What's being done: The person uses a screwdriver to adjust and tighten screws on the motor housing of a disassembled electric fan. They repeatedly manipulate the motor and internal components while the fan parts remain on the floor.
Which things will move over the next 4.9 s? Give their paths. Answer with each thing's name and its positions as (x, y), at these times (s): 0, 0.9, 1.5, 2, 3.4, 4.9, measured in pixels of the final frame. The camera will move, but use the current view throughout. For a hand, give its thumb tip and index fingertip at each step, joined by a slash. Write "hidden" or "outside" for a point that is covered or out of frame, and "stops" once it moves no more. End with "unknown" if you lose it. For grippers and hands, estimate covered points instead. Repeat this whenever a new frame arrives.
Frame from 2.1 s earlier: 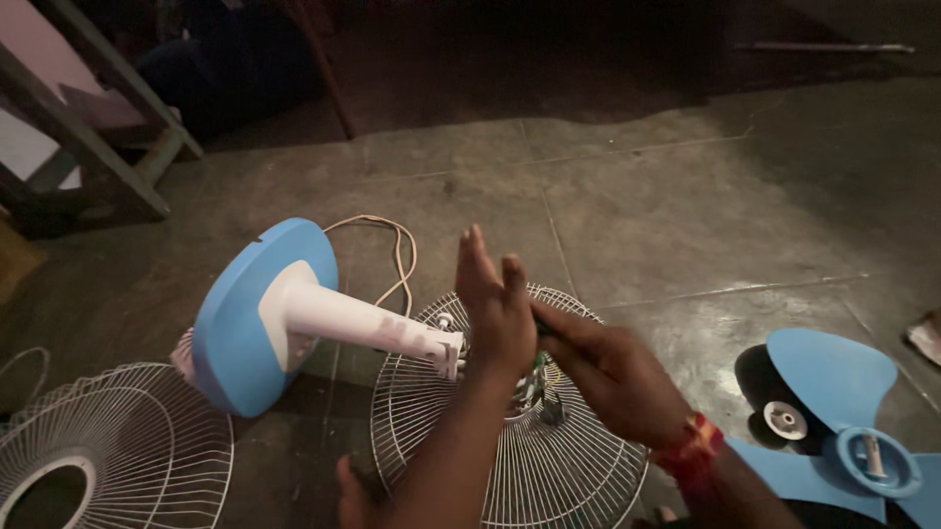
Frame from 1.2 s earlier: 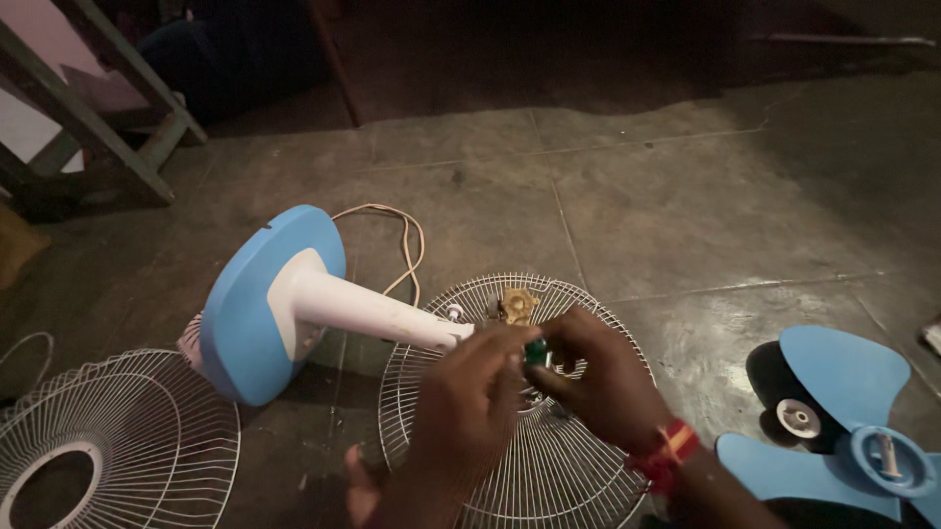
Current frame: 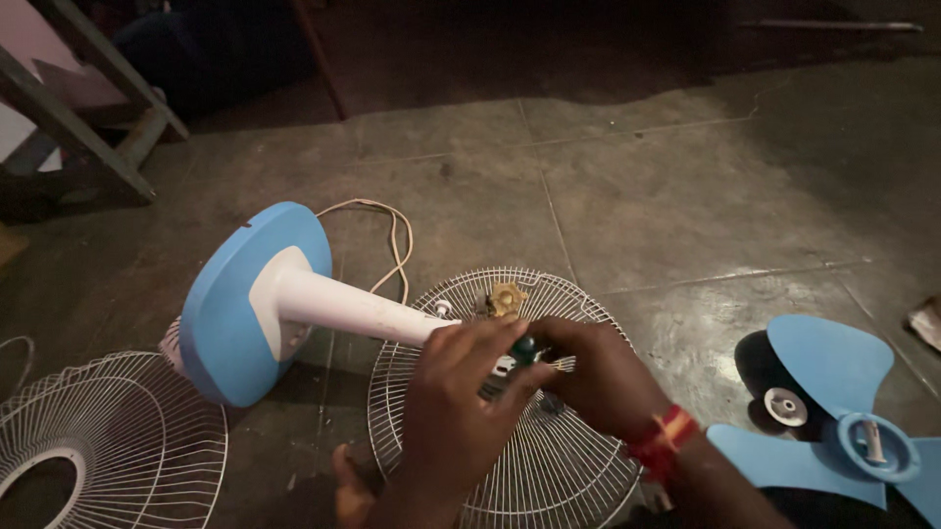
green-handled screwdriver: (520, 354) (511, 357) (515, 354) hidden (541, 344) (534, 341)
left hand: (535, 369)/(519, 325) (504, 358)/(504, 315) (505, 358)/(512, 322) (553, 372)/(545, 338) (527, 351)/(526, 309) (538, 354)/(529, 332)
right hand: (523, 378)/(514, 338) (509, 375)/(494, 338) (526, 367)/(505, 311) (526, 368)/(523, 329) (530, 352)/(535, 324) (532, 344)/(505, 322)

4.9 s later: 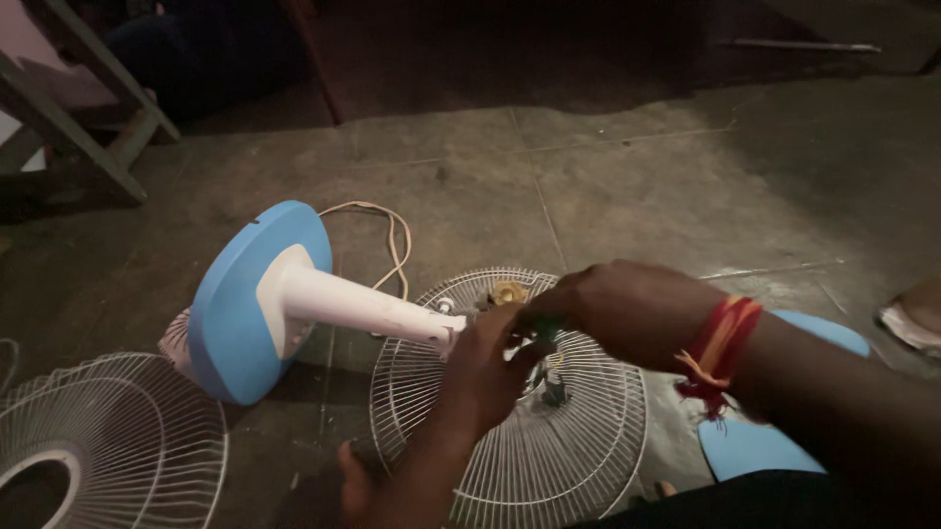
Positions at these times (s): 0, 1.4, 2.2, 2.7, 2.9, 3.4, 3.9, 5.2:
left hand: (548, 343)/(540, 323) (538, 349)/(539, 331) (564, 354)/(552, 330) (536, 346)/(544, 336) (559, 361)/(547, 322) (554, 350)/(551, 334) (547, 347)/(542, 325) (538, 349)/(525, 316)
right hand: (547, 331)/(518, 313) (523, 341)/(540, 330) (541, 340)/(593, 344) (576, 328)/(559, 319) (549, 322)/(566, 315) (557, 319)/(508, 313) (536, 322)/(546, 305) (501, 328)/(531, 316)

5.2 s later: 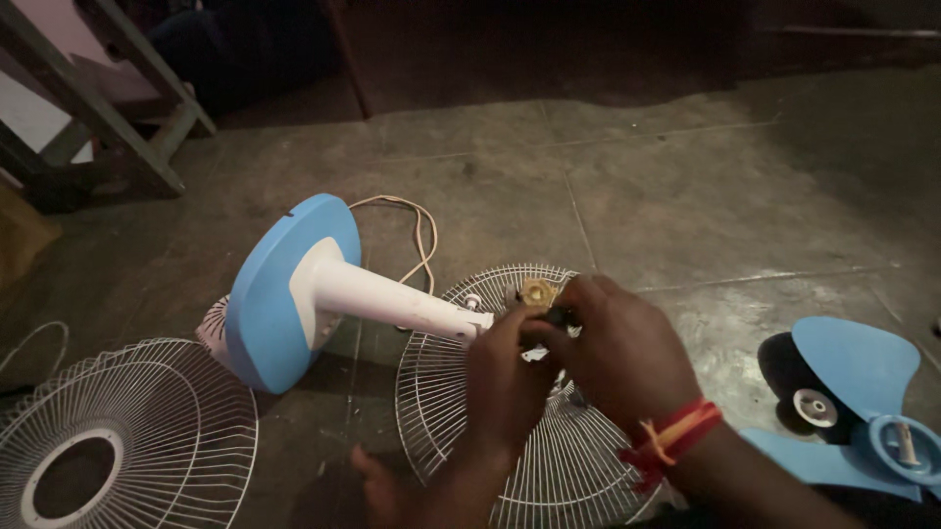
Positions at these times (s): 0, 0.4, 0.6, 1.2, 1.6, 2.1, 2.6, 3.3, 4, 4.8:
green-handled screwdriver: (559, 317) (559, 339) (581, 324) (572, 315) (553, 329) (559, 319) (579, 320) (558, 329) (564, 323) (554, 312)
left hand: (563, 348)/(550, 314) (565, 356)/(567, 338) (577, 361)/(561, 325) (571, 351)/(561, 321) (564, 350)/(553, 326) (565, 342)/(556, 309) (576, 351)/(564, 332) (557, 360)/(562, 336) (569, 359)/(563, 314) (562, 344)/(553, 319)
right hand: (525, 325)/(557, 314) (558, 345)/(542, 310) (559, 343)/(568, 306) (554, 338)/(570, 306) (564, 333)/(542, 294) (568, 329)/(553, 286) (566, 342)/(562, 302) (575, 333)/(548, 295) (562, 342)/(574, 307) (565, 332)/(558, 292)

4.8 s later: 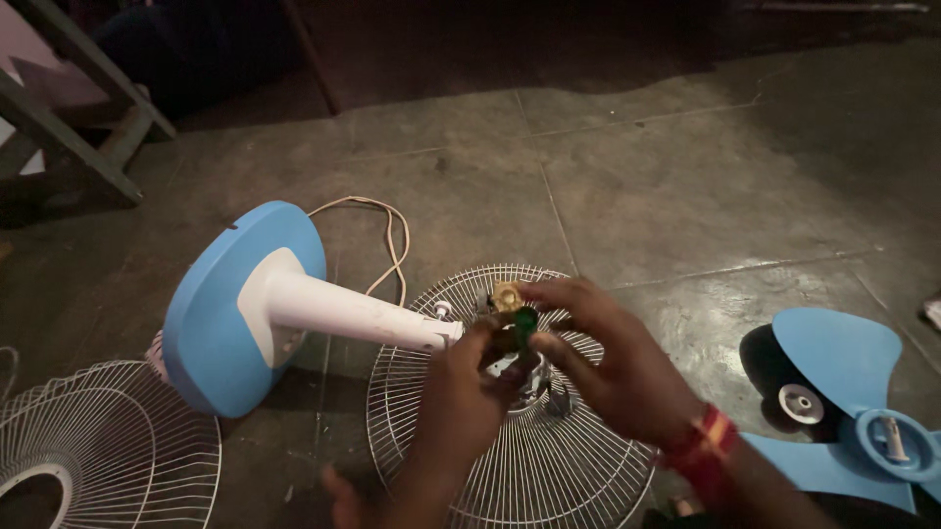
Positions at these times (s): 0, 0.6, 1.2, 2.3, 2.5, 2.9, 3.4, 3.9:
green-handled screwdriver: (523, 325) (538, 333) (544, 328) (563, 337) (531, 324) (552, 333) (544, 334) (610, 302)
left hand: (534, 358)/(525, 331) (542, 363)/(529, 329) (513, 364)/(520, 321) (560, 380)/(542, 341) (529, 369)/(536, 357) (532, 368)/(536, 338) (542, 376)/(540, 343) (525, 392)/(478, 329)
right hand: (534, 348)/(525, 305) (527, 361)/(532, 315) (544, 345)/(553, 311) (529, 350)/(561, 326) (537, 368)/(521, 295) (546, 350)/(545, 312) (546, 354)/(536, 328) (598, 305)/(594, 328)

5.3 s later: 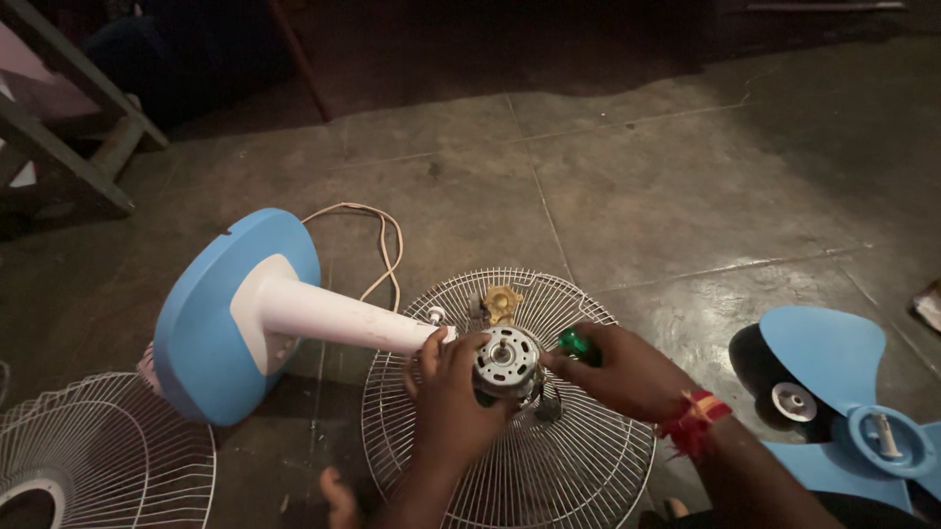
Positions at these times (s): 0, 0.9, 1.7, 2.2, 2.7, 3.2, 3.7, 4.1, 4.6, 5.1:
green-handled screwdriver: (575, 345) (559, 375) (548, 403) (548, 405) (550, 427) (549, 464) (541, 444) (543, 427) (538, 417) (533, 420)
right hand: (543, 360)/(568, 370) (545, 402)/(540, 389) (555, 426)/(531, 403) (566, 434)/(523, 384) (566, 456)/(527, 388) (560, 498)/(536, 483) (561, 472)/(534, 385) (561, 452)/(528, 369) (549, 448)/(521, 385) (546, 454)/(524, 392)

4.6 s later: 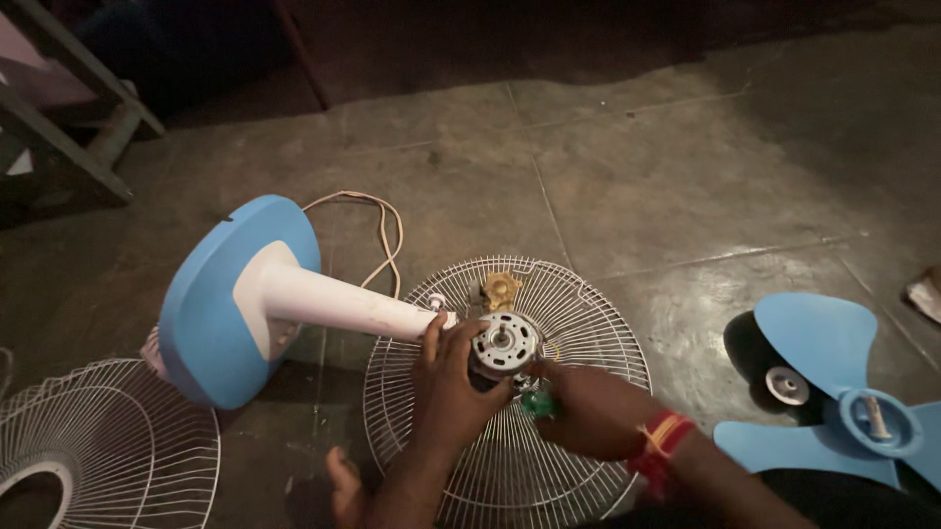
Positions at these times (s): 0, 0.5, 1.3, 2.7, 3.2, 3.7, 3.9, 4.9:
green-handled screwdriver: (538, 403) (533, 406) (536, 443) (616, 271) (579, 269) (565, 271) stops
left hand: (509, 386)/(484, 327) (510, 384)/(482, 325) (507, 380)/(482, 322) (540, 360)/(488, 304) (523, 380)/(480, 322) (510, 389)/(477, 327) (509, 384)/(477, 329) (516, 383)/(477, 331)
right hand: (549, 433)/(522, 372) (546, 439)/(525, 378) (538, 486)/(517, 464) (606, 274)/(611, 243) (574, 271)/(579, 239) (561, 280)/(559, 250) (557, 284)/(553, 250) (553, 287)/(547, 258)

